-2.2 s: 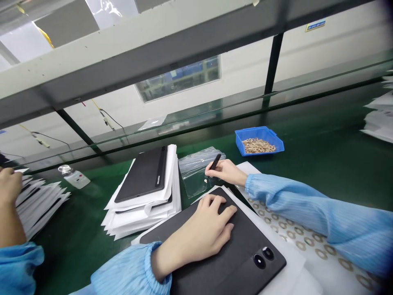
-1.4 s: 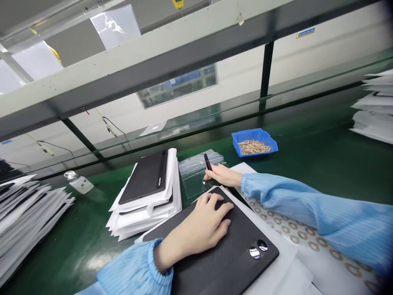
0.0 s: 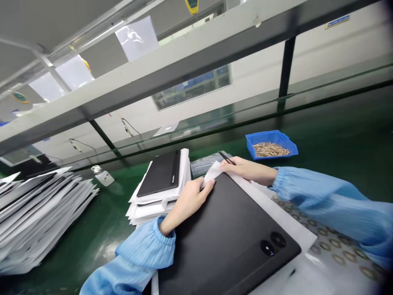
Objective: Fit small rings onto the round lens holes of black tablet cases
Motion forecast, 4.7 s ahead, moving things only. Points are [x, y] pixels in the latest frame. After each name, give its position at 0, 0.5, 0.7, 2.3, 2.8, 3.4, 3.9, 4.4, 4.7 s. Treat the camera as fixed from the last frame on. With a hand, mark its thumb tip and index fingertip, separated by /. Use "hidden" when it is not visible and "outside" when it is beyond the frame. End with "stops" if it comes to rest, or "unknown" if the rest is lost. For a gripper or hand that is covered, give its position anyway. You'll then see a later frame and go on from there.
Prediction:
black tweezers: [226, 158] [247, 139] [258, 128] [162, 196] [147, 200] [288, 163] [293, 163] stops
black tablet case with white sheet: [221, 238] [208, 186] [166, 158] [147, 178] [128, 186] [128, 182] stops
stack of black cases and white sheets: [158, 195] [158, 195] [158, 195] [148, 203] [129, 208] [133, 193] stops
left hand: [215, 182]/[208, 191] [171, 164]/[171, 170] [148, 157]/[149, 157] [130, 179]/[133, 181] [106, 186]/[108, 190] [206, 194]/[207, 188] [268, 218]/[269, 202] [269, 218]/[269, 207] [271, 218]/[269, 207]

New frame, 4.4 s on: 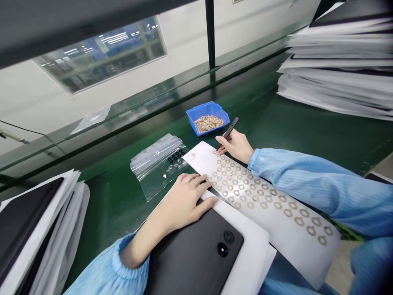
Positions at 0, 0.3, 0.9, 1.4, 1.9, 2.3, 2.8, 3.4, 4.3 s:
black tweezers: [228, 133] [228, 134] [216, 192] [217, 193] [217, 194] [217, 194] [219, 194] [221, 191] [223, 193]
small tan adhesive ring: [216, 153] [216, 152] [230, 236] stops
left hand: [217, 199]/[216, 185] [219, 199]/[216, 185] [201, 244]/[213, 233] [208, 262]/[234, 252] [213, 265]/[234, 252] [214, 264]/[234, 251] [219, 264]/[232, 239] [228, 261]/[233, 238] [233, 271]/[237, 240]
right hand: [216, 139]/[222, 138] [216, 138]/[221, 138] [208, 205]/[215, 205] [209, 207]/[215, 205] [209, 207]/[215, 206] [210, 209]/[216, 206] [212, 214]/[217, 207] [212, 209]/[219, 203] [215, 212]/[221, 208]

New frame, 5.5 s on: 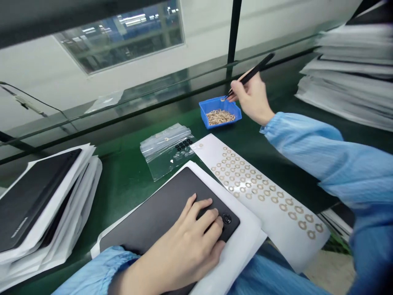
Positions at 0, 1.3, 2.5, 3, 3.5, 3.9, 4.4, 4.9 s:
black tweezers: [249, 75] [178, 145] [231, 193] [230, 195] [232, 200] [227, 195] [264, 187] [264, 201]
left hand: [222, 243]/[225, 224] [186, 180]/[177, 168] [186, 179]/[179, 171] [186, 180]/[180, 173] [186, 179]/[180, 174] [186, 179]/[179, 172] [223, 248]/[233, 224] [223, 240]/[229, 223]
right hand: [235, 87]/[233, 92] [179, 149]/[177, 150] [227, 217]/[228, 220] [229, 216]/[232, 219] [228, 219]/[232, 221] [221, 220]/[228, 213] [241, 179]/[239, 205] [233, 207]/[241, 212]

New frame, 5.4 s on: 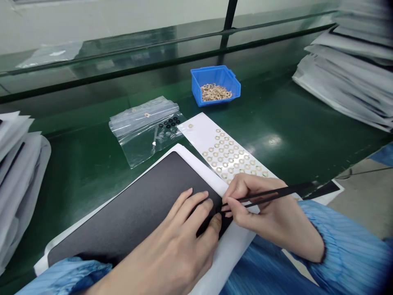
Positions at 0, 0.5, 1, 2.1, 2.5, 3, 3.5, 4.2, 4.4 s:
black tweezers: [268, 195] [268, 195] [260, 187] [255, 183] [254, 183] [252, 182] [252, 181] [278, 169] [227, 120]
right hand: [228, 201]/[239, 210] [228, 199]/[238, 209] [226, 201]/[236, 207] [225, 203]/[228, 203] [226, 203]/[229, 205] [225, 203]/[227, 203] [225, 202]/[229, 203] [240, 195]/[242, 195] [197, 149]/[205, 150]

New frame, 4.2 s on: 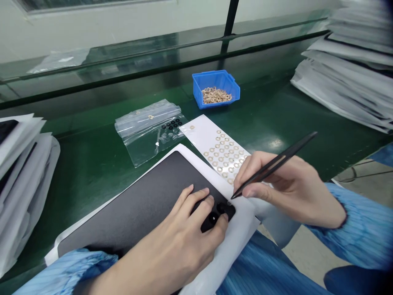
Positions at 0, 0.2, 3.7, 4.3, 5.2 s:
black tweezers: [274, 165] [227, 121] [239, 103] [243, 111] [242, 127]
small tan adhesive ring: hidden hidden hidden [220, 133] [221, 159]
left hand: [212, 236]/[227, 216] [216, 239]/[227, 217] outside [217, 172]/[217, 155] [217, 170]/[214, 158]
right hand: [239, 190]/[242, 191] [199, 147]/[206, 148] [225, 68]/[226, 111] [227, 113]/[236, 116] [227, 129]/[231, 137]

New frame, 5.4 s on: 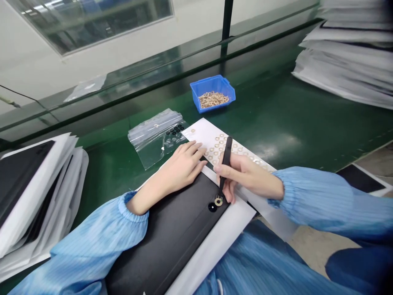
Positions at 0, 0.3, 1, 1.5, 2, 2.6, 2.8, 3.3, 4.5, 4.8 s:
black tweezers: [225, 164] [229, 163] [229, 162] [242, 165] [245, 164] [247, 167] [245, 161] [247, 56] [165, 129] [165, 130]
small tan adhesive ring: [219, 202] [220, 198] [220, 198] [220, 199] [220, 198] [226, 206] [224, 199] [216, 99] hidden hidden
left hand: [206, 163]/[209, 154] [201, 213]/[211, 202] [205, 221]/[220, 209] [210, 222]/[220, 201] [218, 226]/[223, 198] [209, 218]/[214, 198] [209, 217]/[214, 200] [210, 219]/[215, 202] [212, 223]/[214, 204] [213, 222]/[215, 203]
right hand: [212, 166]/[220, 173] [216, 167]/[224, 171] [217, 166]/[224, 170] [224, 174]/[228, 178] [227, 177]/[229, 179] [230, 182]/[234, 185] [232, 169]/[235, 175] [224, 73]/[230, 74] [168, 133]/[165, 134] [168, 133]/[166, 133]

